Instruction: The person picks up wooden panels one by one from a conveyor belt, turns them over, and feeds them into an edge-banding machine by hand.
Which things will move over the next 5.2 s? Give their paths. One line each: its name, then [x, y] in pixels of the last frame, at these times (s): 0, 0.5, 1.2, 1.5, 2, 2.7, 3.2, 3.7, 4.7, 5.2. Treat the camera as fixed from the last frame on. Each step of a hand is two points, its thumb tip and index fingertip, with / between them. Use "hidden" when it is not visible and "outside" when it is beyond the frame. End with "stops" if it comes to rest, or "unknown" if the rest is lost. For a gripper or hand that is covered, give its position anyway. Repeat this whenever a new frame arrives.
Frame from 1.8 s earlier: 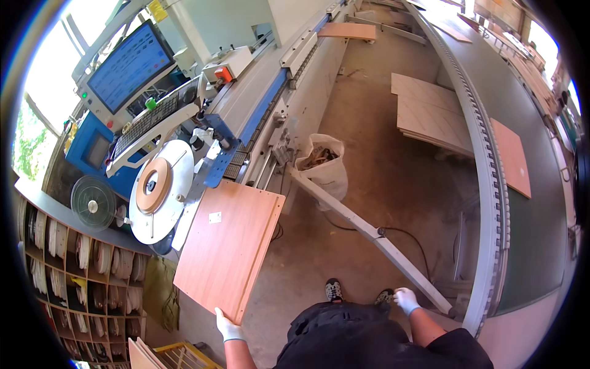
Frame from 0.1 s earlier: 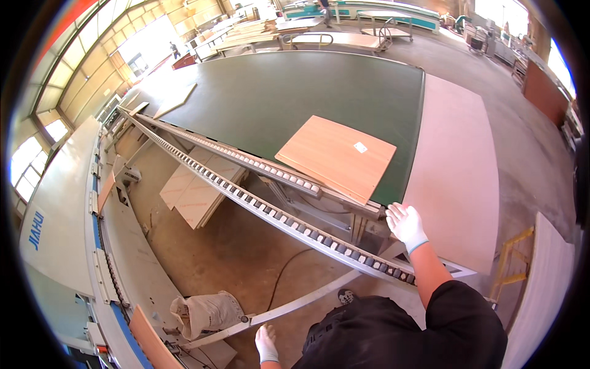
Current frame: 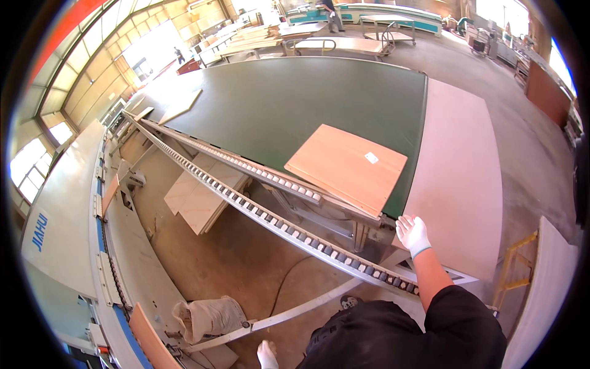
grooved wooden panel with white label: [348, 169] [371, 176] [411, 187] [384, 217] [223, 299] hidden hidden hidden outside outside
left hand: [264, 343]/[268, 342] [304, 351]/[305, 352] [294, 305]/[296, 300] [310, 286]/[331, 281] [226, 325]/[235, 305] outside outside outside outside outside/[203, 367]
right hand: [412, 213]/[401, 212] [416, 208]/[409, 206] [445, 200]/[439, 191] [458, 236]/[451, 229] [334, 308]/[326, 297] [242, 345]/[244, 350] [292, 304]/[291, 306] [318, 306]/[317, 307] [335, 309]/[332, 310] [366, 306]/[365, 306]

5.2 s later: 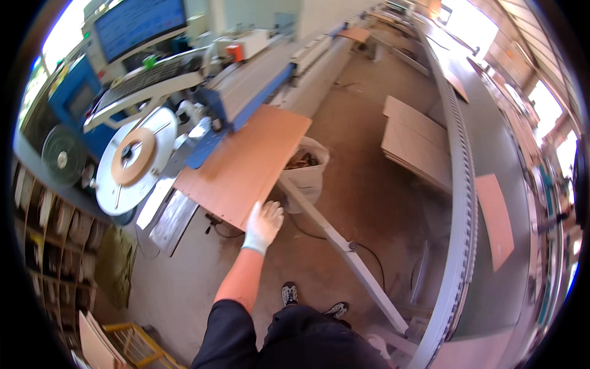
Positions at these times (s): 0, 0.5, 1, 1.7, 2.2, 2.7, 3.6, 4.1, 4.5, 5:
grooved wooden panel with white label: [244, 164] [352, 42] stops
large wooden panel with white label: [495, 220] [495, 220] [495, 220] [475, 289] [466, 307] [486, 316] [462, 326] [455, 286] [356, 262] [256, 287]
left hand: [258, 199]/[273, 198] [257, 267]/[261, 269] [306, 281]/[302, 281] [320, 297]/[318, 300] [338, 301]/[333, 300] [455, 331]/[448, 327] [454, 314]/[446, 311] [404, 299]/[398, 291] [270, 318]/[273, 319] [207, 330]/[212, 331]
right hand: [371, 336]/[368, 335] [450, 317]/[453, 311] [439, 356]/[441, 353] [461, 355]/[462, 354] outside/[443, 367] [440, 358]/[436, 350] outside [466, 338]/[460, 333] [418, 300]/[411, 299] [339, 302]/[335, 301]

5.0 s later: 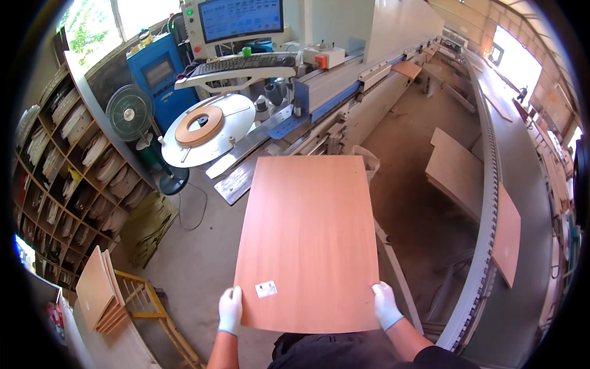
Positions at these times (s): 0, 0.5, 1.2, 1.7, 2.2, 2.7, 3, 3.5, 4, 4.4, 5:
large wooden panel with white label: [308, 242] [269, 230] [272, 206] [290, 190] [320, 173] [417, 87] stops
large wooden panel with white label: [506, 234] [506, 234] [506, 234] [506, 234] [506, 234] [469, 366] outside outside outside hidden hidden
left hand: [237, 284]/[240, 288] [222, 326]/[233, 319] [214, 291]/[224, 288] [237, 263]/[247, 262] [259, 217]/[266, 217] [270, 200]/[268, 195] [320, 229]/[317, 231] [456, 336]/[460, 333] [451, 341]/[454, 336] [460, 356]/[450, 359] [471, 366]/outside
right hand: [371, 282]/[367, 282] [270, 308]/[264, 309] [294, 242]/[282, 244] [312, 218]/[303, 218] [398, 313]/[396, 305] outside outside outside outside outside outside

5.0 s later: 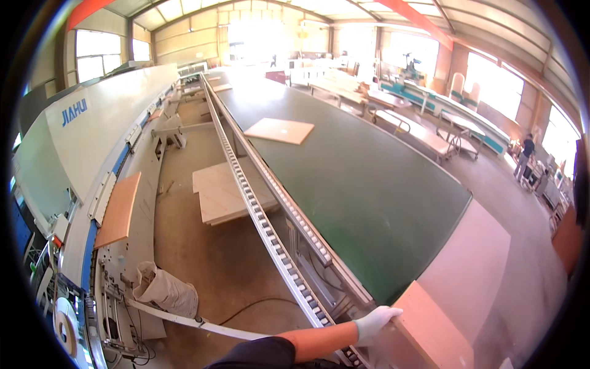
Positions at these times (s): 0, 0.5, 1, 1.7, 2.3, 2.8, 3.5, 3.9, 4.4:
large wooden panel with white label: [431, 332] [412, 281] [203, 325] outside outside [113, 364] [113, 334] [112, 313] [127, 189]
left hand: [402, 309]/[403, 314] [311, 303]/[321, 303] outside/[171, 364] unknown
right hand: outside [455, 345]/[461, 339] [290, 333]/[277, 326] [178, 365]/[177, 366] outside outside [156, 344]/[159, 349] [290, 351]/[284, 350] [392, 329]/[385, 323]

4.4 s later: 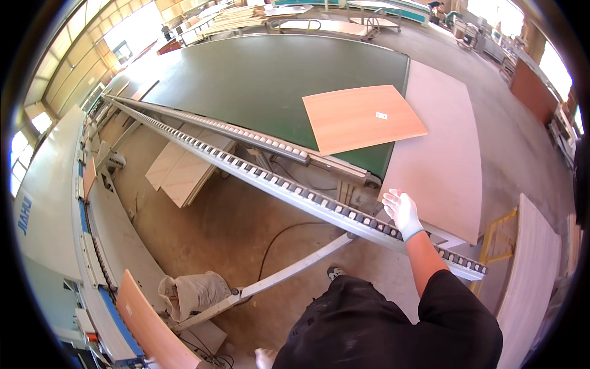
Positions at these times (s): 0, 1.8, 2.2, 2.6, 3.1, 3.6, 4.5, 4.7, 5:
large wooden panel with white label: [363, 118] [423, 162] [405, 172] [377, 139] [298, 176] [222, 328] outside outside outside
left hand: [255, 350]/[264, 347] [395, 185]/[393, 186] [381, 179]/[381, 175] [350, 219]/[351, 202] [234, 298]/[240, 287] outside outside outside outside
right hand: [401, 190]/[390, 189] [419, 212]/[406, 211] [449, 218]/[439, 208] [418, 181]/[404, 170] [365, 165]/[342, 163] [276, 257]/[263, 257] outside/[262, 365] outside outside

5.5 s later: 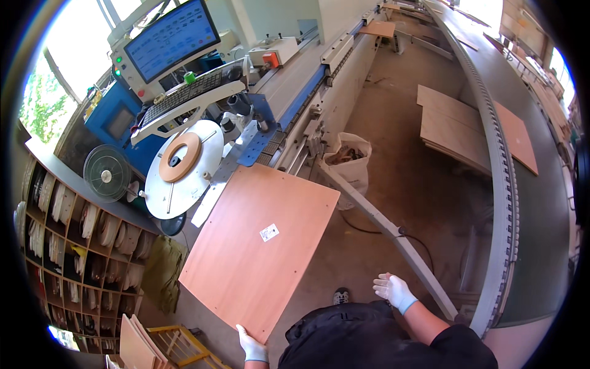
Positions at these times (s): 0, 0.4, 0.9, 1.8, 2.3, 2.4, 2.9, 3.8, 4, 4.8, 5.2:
large wooden panel with white label: [259, 247] [266, 232] [280, 199] [405, 70] stops
large wooden panel with white label: [516, 137] [516, 137] [516, 137] [516, 137] [516, 137] [516, 137] [516, 137] [521, 308] [511, 310] [537, 300] [491, 252]
left hand: [236, 323]/[247, 314] [243, 311]/[255, 304] [258, 271]/[274, 263] [351, 284]/[346, 289] [379, 255]/[376, 258] [382, 273]/[379, 275] [382, 286]/[377, 286] [496, 312]/[491, 315] [491, 308]/[487, 308] [499, 288]/[494, 290] [415, 296]/[412, 291]
right hand: [385, 271]/[376, 274] [308, 259]/[304, 255] [328, 218]/[321, 214] [480, 305]/[476, 297] [494, 336]/[494, 329] [490, 339]/[489, 333] [475, 345]/[475, 341] [489, 338]/[486, 332] [488, 364]/[491, 355] [489, 357]/[488, 351] [503, 303]/[501, 298]

